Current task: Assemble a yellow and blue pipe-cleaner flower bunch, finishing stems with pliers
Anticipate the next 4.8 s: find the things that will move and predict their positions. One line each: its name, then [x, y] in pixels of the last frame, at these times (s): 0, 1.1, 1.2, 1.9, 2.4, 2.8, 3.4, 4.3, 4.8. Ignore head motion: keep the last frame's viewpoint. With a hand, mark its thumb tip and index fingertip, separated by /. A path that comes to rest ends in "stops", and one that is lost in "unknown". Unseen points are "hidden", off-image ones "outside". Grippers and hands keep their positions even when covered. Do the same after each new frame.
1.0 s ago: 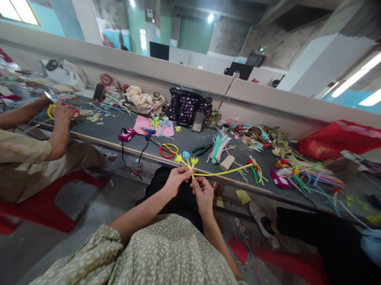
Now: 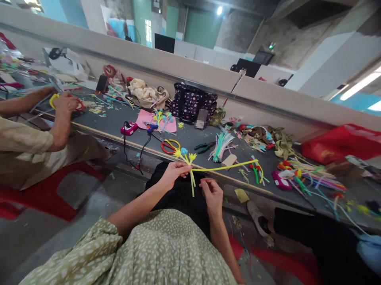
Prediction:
right hand: [203, 182]/[201, 182] [205, 185]/[203, 185] [203, 190]/[202, 190] [200, 195]/[201, 192] [203, 195]/[203, 192] [207, 193]/[209, 190] [206, 190]/[207, 188] [204, 194]/[200, 192] [198, 197]/[192, 199]

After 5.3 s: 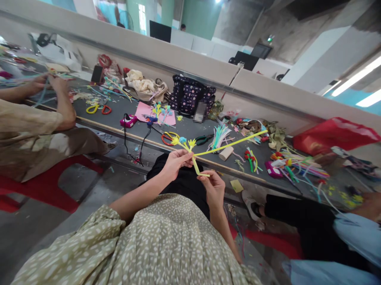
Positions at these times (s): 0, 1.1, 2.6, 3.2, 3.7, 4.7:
left hand: [193, 154]/[191, 158] [194, 154]/[193, 155] [193, 153]/[192, 156] [198, 160]/[196, 158] [201, 166]/[196, 156] [202, 166]/[198, 157]

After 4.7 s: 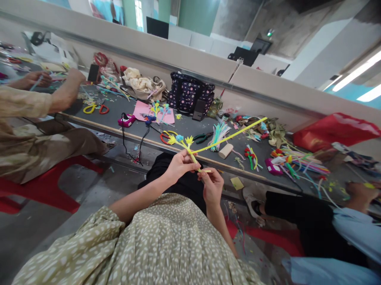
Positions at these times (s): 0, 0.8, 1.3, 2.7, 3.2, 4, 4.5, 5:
right hand: [202, 171]/[202, 173] [202, 172]/[203, 174] [201, 173]/[201, 176] [198, 172]/[194, 171] [198, 171]/[193, 174] [199, 169]/[197, 169] [199, 168]/[198, 167] [196, 167]/[195, 166]

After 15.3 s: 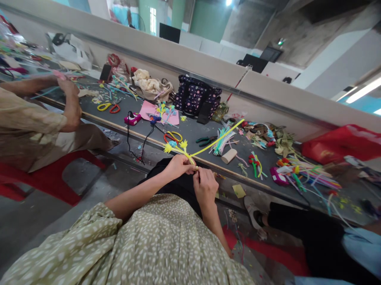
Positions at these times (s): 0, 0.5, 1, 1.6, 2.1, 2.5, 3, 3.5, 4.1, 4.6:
yellow and blue pipe-cleaner flower bunch: [188, 155] [189, 156] [186, 156] [185, 156] [188, 156] [188, 153] [187, 155] [199, 158] stops
left hand: [199, 168]/[195, 168] [197, 167]/[195, 168] [197, 166]/[196, 167] [197, 164]/[195, 167] [195, 163]/[195, 165] [193, 161]/[192, 163] [191, 165]/[191, 167] [193, 168]/[190, 170] [193, 168]/[191, 169] [192, 165]/[190, 166]
right hand: [198, 173]/[194, 169] [198, 173]/[194, 171] [199, 172]/[196, 172] [197, 174]/[194, 170] [197, 172]/[195, 172] [193, 170]/[190, 170] [193, 162]/[191, 158] [193, 160]/[193, 161] stops

